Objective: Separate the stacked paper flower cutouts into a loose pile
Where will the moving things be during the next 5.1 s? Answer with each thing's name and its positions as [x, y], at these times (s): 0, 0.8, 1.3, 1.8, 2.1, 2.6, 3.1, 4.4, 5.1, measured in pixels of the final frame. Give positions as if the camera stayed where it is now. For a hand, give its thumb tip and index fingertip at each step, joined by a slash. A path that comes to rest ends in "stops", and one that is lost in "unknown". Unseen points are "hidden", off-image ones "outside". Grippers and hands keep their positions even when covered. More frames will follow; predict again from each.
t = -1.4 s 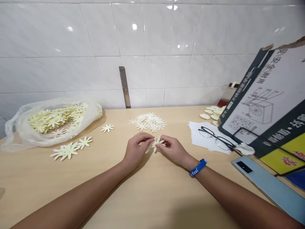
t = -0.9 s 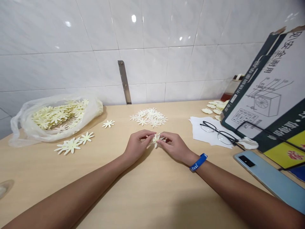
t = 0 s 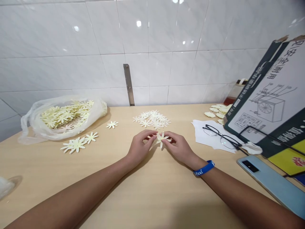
left hand: [156, 136]/[158, 134] [158, 140]/[162, 140] [158, 140]/[161, 141] [156, 138]/[158, 139] [158, 142]/[161, 144] [159, 141]/[160, 143] [159, 143]/[160, 144] [156, 138]/[156, 141] [148, 130]/[146, 129]
right hand: [163, 140]/[159, 139] [164, 138]/[164, 139] [165, 137]/[165, 132] [161, 139]/[158, 143] [161, 139]/[158, 146] [160, 140]/[159, 146] [160, 140]/[159, 145] [159, 141]/[161, 147] [164, 137]/[167, 143]

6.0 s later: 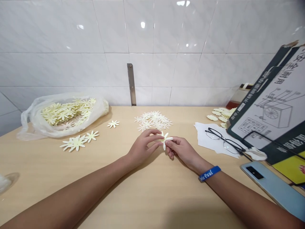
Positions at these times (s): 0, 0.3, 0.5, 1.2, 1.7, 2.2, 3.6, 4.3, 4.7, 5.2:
stack of pale paper flower cutouts: [165, 140] [164, 143] [163, 144] [161, 145] [162, 145] [162, 145] [162, 145] [162, 141] [164, 136] [164, 144]
white paper flower cutout: hidden hidden hidden hidden hidden hidden hidden [152, 134] [143, 126] [140, 126]
left hand: [160, 143]/[165, 140] [162, 145]/[165, 145] [161, 143]/[164, 145] [161, 144]/[161, 147] [163, 144]/[162, 147] [164, 146]/[162, 148] [162, 144]/[163, 144] [151, 134]/[150, 135] [142, 126]/[140, 122] [162, 146]/[167, 144]

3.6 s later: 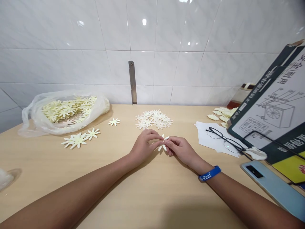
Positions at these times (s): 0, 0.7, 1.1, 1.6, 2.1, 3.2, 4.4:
stack of pale paper flower cutouts: [163, 143] [163, 139] [165, 134] [166, 142] [164, 143] [158, 137] [165, 141]
white paper flower cutout: hidden [153, 132] [145, 124] [141, 125] [141, 125] hidden hidden
left hand: [164, 143]/[165, 142] [153, 132]/[152, 133] [144, 125]/[142, 121] [164, 144]/[168, 142] [164, 142]/[166, 140] [156, 131]/[157, 132] [166, 142]/[165, 141]
right hand: [165, 141]/[167, 150] [166, 139]/[168, 147] [168, 136]/[168, 142] [164, 141]/[168, 148] [165, 142]/[166, 147] [172, 132]/[173, 137] [166, 141]/[168, 146]

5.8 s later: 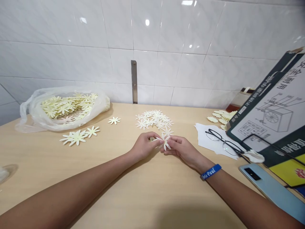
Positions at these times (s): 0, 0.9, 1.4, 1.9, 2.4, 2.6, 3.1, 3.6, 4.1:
stack of pale paper flower cutouts: [164, 141] [164, 138] [158, 134] [155, 138] [157, 138] [155, 139] [154, 134] [142, 130] [152, 134]
white paper flower cutout: hidden hidden [170, 133] [165, 137] [168, 139] [168, 143] [167, 142] [168, 136] [170, 130]
white paper flower cutout: hidden hidden hidden hidden hidden hidden [163, 135] [153, 130] hidden
left hand: [163, 141]/[161, 143] [163, 136]/[157, 141] [159, 132]/[157, 131] [165, 143]/[163, 132] [164, 140]/[162, 143] [163, 138]/[160, 143] [159, 135]/[157, 139] [142, 119]/[144, 121] [156, 134]/[154, 128]
right hand: [167, 140]/[164, 144] [168, 139]/[169, 143] [172, 134]/[171, 136] [165, 141]/[167, 147] [164, 142]/[169, 148] [164, 143]/[174, 148] [162, 146]/[172, 152] [177, 135]/[171, 134] [171, 136]/[167, 137]

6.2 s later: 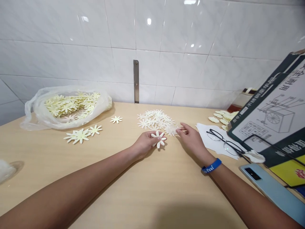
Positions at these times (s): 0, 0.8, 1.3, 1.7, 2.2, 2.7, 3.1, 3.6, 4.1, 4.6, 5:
stack of pale paper flower cutouts: [159, 139] [163, 141] [162, 139] [161, 136] [159, 141] [159, 139] [162, 139] [165, 139] [160, 135] [171, 140] [170, 137]
white paper flower cutout: hidden hidden hidden [180, 128] [174, 135] hidden hidden hidden hidden hidden hidden
left hand: [166, 138]/[164, 136] [167, 138]/[166, 137] [167, 137]/[162, 141] [166, 137]/[161, 132] [168, 137]/[162, 137] [163, 136]/[163, 134] [167, 137]/[162, 144] [169, 139]/[161, 147] [165, 134]/[162, 138] [166, 136]/[166, 140] [161, 131]/[160, 136]
right hand: [178, 129]/[178, 127] [168, 139]/[167, 144] [172, 138]/[168, 131] [177, 129]/[176, 126] [176, 129]/[178, 122] [175, 133]/[173, 135] [172, 137]/[165, 134] [169, 136]/[171, 144] [176, 132]/[177, 134] [171, 136]/[176, 144] [171, 134]/[174, 142]

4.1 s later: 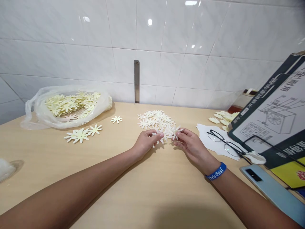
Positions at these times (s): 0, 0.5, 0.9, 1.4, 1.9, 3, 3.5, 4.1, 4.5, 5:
stack of pale paper flower cutouts: [160, 135] [171, 140] [170, 138] [161, 137] [171, 134] [173, 130] stops
white paper flower cutout: hidden hidden hidden hidden hidden hidden hidden hidden [160, 136] [157, 128]
left hand: [165, 135]/[162, 139] [166, 137]/[167, 140] [161, 131]/[160, 136] [163, 135]/[161, 134] [164, 137]/[163, 133] [159, 133]/[160, 136] [150, 128]/[155, 127] [163, 133]/[164, 132] [159, 130]/[153, 140] [153, 128]/[156, 122]
right hand: [176, 132]/[177, 135] [171, 137]/[177, 145] [172, 134]/[174, 143] [172, 135]/[170, 138] [172, 134]/[174, 141] [175, 132]/[173, 133] [176, 132]/[176, 134] [174, 135]/[172, 136] [177, 132]/[176, 134] [175, 133]/[175, 137]

